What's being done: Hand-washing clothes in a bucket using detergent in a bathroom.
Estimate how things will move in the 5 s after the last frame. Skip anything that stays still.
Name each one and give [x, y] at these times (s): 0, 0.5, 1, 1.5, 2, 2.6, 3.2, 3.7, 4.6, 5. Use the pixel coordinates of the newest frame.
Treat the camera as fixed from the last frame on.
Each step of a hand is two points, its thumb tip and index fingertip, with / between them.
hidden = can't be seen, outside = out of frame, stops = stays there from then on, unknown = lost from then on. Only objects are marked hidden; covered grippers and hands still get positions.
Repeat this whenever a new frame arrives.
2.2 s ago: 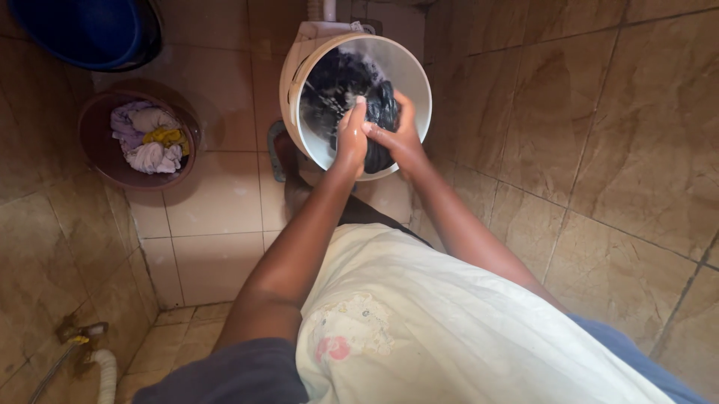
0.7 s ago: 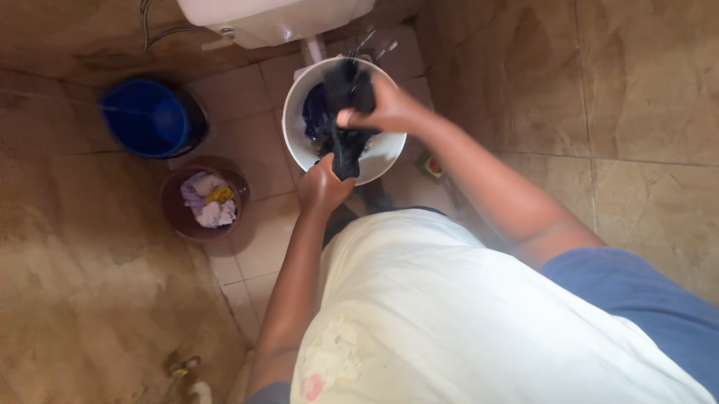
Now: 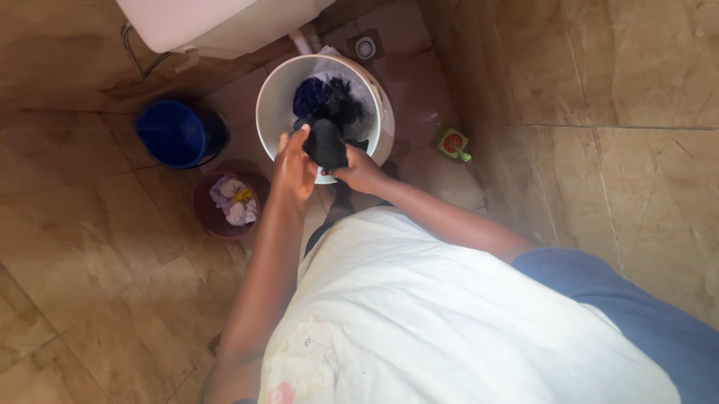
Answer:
large black garment: [325, 144] [313, 156] [339, 176] [367, 140] [341, 115] [348, 158] [338, 163] [349, 161] [311, 127] [327, 131]
left hand: [303, 129]/[297, 127] [295, 142]/[332, 145] [289, 122]/[330, 109] [342, 148]/[350, 143] [331, 158]/[341, 159] [352, 146]/[368, 146] [328, 135]/[350, 140] [328, 132]/[333, 144] [335, 152]/[313, 141] [336, 177]/[322, 158]
right hand: [328, 176]/[325, 154] [314, 189]/[317, 169] [368, 241]/[352, 225] [353, 179]/[334, 152] [339, 110]/[319, 91] [358, 191]/[312, 139] [350, 200]/[333, 196] [373, 190]/[358, 182] [352, 145]/[350, 121] [336, 95]/[316, 107]

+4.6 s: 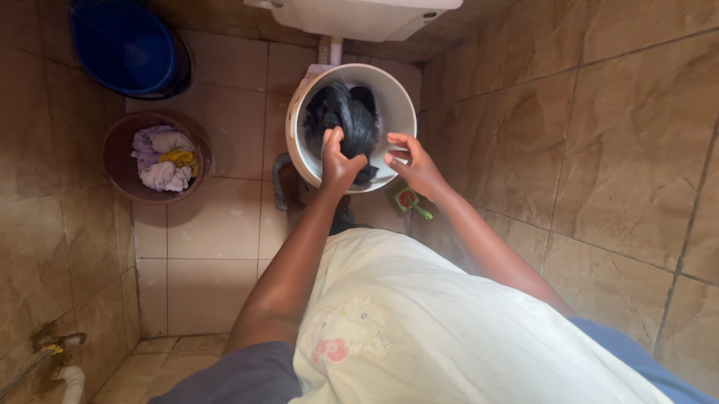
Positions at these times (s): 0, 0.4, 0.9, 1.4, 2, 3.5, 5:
large black garment: [351, 121] [380, 136] [365, 123] [345, 121] [350, 105] [340, 136] [279, 93]
left hand: [361, 155]/[345, 134] [367, 180]/[367, 157] [363, 165]/[355, 115] [340, 138]/[331, 92] [342, 138]/[352, 86] [348, 128]/[349, 112] outside
right hand: [387, 158]/[390, 136] [408, 110]/[373, 109] [374, 134]/[383, 74] [364, 135]/[370, 105] [352, 142]/[353, 109] [365, 124]/[364, 109] outside

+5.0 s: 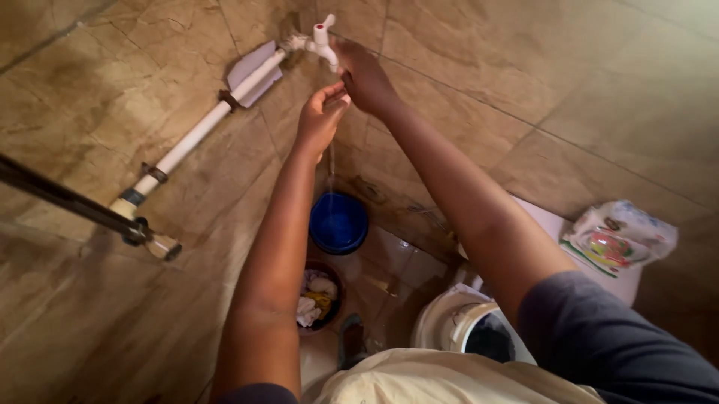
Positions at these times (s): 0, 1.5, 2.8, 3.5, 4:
left hand: [347, 100]/[343, 84] [344, 114]/[345, 108] [353, 161]/[356, 148] [407, 263]/[411, 259] [510, 379]/[511, 371]
right hand: [343, 74]/[338, 54] [325, 46]/[325, 25] [331, 121]/[351, 82] [405, 254]/[401, 249] [523, 367]/[518, 357]

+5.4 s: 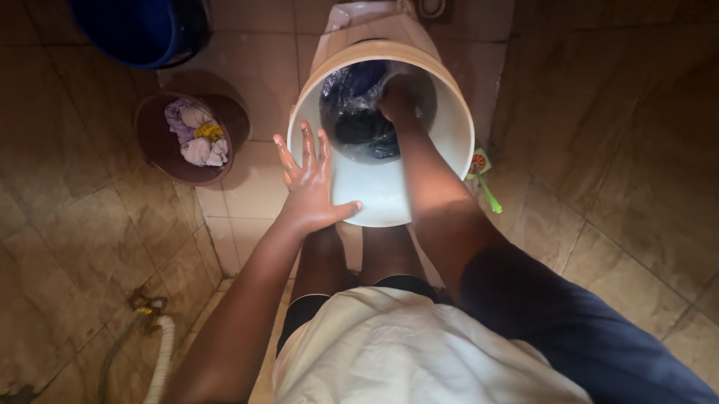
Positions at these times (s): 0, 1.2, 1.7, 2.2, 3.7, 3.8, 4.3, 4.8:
large black garment: [371, 127] outside outside [696, 146] outside [395, 403] [379, 314] [406, 334]
left hand: [360, 206]/[318, 130] [336, 391]/[324, 291] [405, 361]/[425, 269] [385, 273]/[379, 247] outside outside/[386, 400] [328, 229]/[404, 212] [387, 198]/[400, 202]
right hand: [374, 102]/[387, 91] [383, 390]/[401, 364] unknown

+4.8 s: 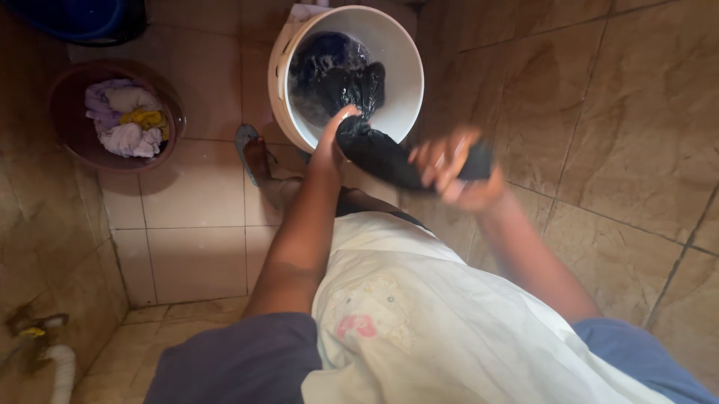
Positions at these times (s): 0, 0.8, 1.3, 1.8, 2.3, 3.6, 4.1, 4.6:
large black garment: [382, 151] [389, 132] [398, 140] [404, 139] [418, 113] [366, 106] [366, 109] [366, 114]
left hand: [354, 101]/[363, 107] [360, 129]/[388, 122] [363, 142]/[379, 141] [337, 90]/[398, 103] [418, 126]/[391, 73] [394, 157]/[406, 153] [406, 148]/[412, 144] [413, 166]/[410, 167]
right hand: [451, 193]/[459, 164] [459, 99]/[403, 80] [446, 121]/[418, 90] [436, 166]/[439, 130] [474, 105]/[431, 89] [350, 105]/[355, 85] [356, 107]/[362, 90] [342, 113]/[347, 94]

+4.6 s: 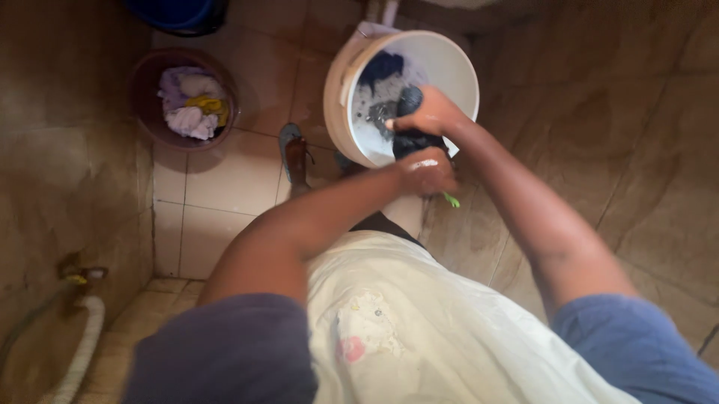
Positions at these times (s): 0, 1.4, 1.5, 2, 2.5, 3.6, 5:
large black garment: [412, 129] outside stops
small black garment: hidden hidden hidden hidden hidden [365, 107] [394, 58]
left hand: [449, 187]/[446, 187] [55, 98]/[69, 88] [72, 92]/[85, 81] [185, 59]/[199, 55] [324, 83]/[328, 81] [356, 86]/[362, 95] outside/[321, 4]
right hand: [391, 124]/[398, 107] outside [132, 24]/[127, 21] [254, 63]/[253, 54] [391, 99]/[395, 92] [362, 135]/[374, 136] [471, 71]/[484, 51]

